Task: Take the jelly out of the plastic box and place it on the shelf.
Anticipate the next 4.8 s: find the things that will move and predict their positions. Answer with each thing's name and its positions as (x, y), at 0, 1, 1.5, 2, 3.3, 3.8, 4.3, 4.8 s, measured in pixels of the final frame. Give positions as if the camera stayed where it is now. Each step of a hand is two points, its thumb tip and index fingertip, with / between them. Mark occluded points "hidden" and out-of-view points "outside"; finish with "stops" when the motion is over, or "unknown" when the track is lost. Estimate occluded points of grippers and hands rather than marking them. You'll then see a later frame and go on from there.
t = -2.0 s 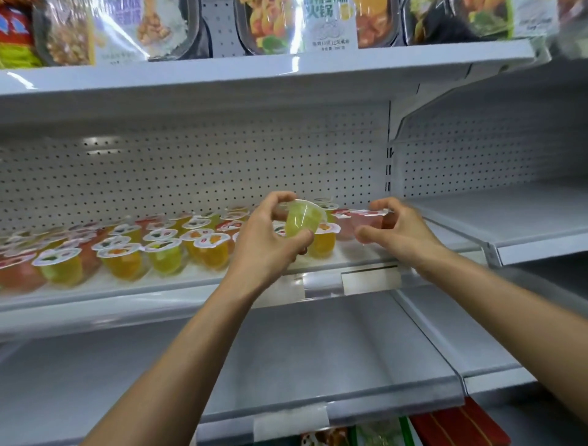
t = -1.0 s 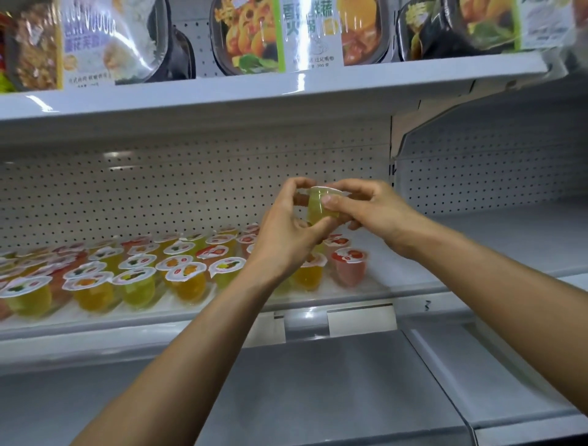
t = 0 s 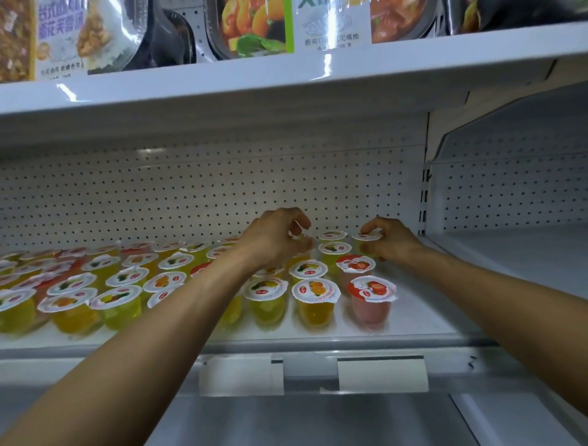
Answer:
left hand: (317, 240)/(310, 226) (147, 418)/(137, 384) outside outside outside outside outside outside
right hand: (358, 248)/(360, 232) (206, 399)/(192, 365) outside outside outside outside outside outside

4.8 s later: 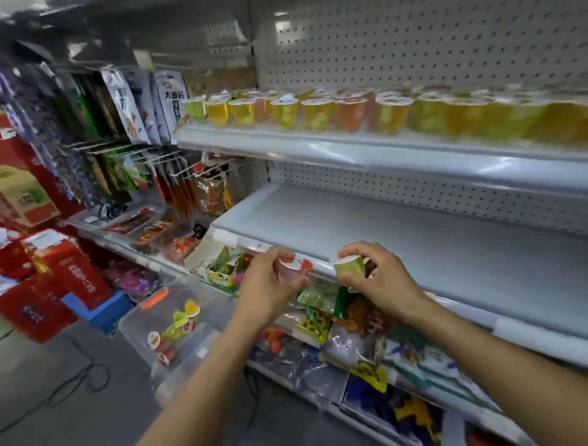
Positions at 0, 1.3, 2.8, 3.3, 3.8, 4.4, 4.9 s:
pink jelly cup: (293, 270) outside outside outside outside outside hidden
green jelly cup: (350, 270) outside outside outside outside hidden hidden
left hand: (309, 279)/(296, 258) outside outside outside outside outside (227, 311)/(215, 285)
right hand: (337, 275)/(338, 257) outside outside outside outside outside (300, 298)/(287, 266)

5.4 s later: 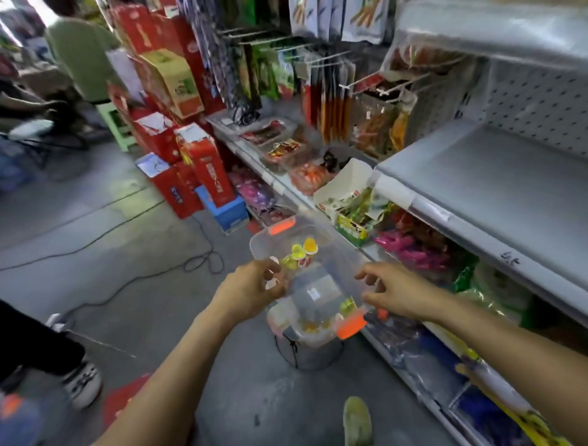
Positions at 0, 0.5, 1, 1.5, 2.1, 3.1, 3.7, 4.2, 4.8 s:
green jelly cup: (298, 251) (298, 251) (299, 257) (301, 260) (308, 280) hidden hidden hidden hidden
orange jelly cup: (311, 246) (311, 246) (310, 245) (309, 247) (329, 273) hidden hidden hidden hidden
left hand: (289, 287)/(282, 271) (297, 245)/(292, 245) (305, 255)/(298, 258) (305, 256)/(303, 258) (308, 271)/(307, 273) unknown
right hand: (361, 296)/(354, 278) (314, 250)/(314, 247) (302, 250)/(311, 245) (304, 249)/(310, 246) (324, 264)/(327, 272) unknown

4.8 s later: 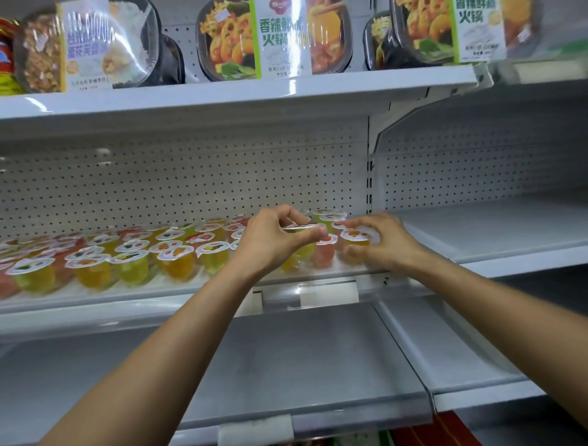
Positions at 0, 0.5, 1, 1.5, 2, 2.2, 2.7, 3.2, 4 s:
green jelly cup: (304, 241) (340, 216) (396, 231) (394, 240) stops
left hand: (330, 229)/(308, 229) (360, 210)/(339, 209) (336, 246)/(325, 231) (331, 247)/(327, 226) (326, 323)/(317, 299) (275, 392)/(263, 359) outside outside outside
right hand: (344, 250)/(342, 225) (336, 231)/(337, 206) (389, 241)/(396, 218) (391, 250)/(392, 229) (398, 306)/(391, 282) (350, 362)/(340, 333) outside outside outside

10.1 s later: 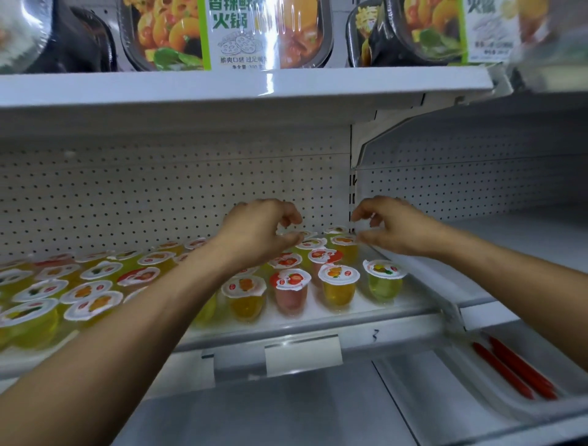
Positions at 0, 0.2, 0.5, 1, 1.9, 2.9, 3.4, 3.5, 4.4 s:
left hand: (303, 233)/(300, 218) (306, 262)/(296, 241) outside/(210, 436) outside unknown
right hand: (355, 235)/(351, 217) (369, 252)/(360, 235) (344, 417)/(325, 382) outside outside outside outside outside unknown

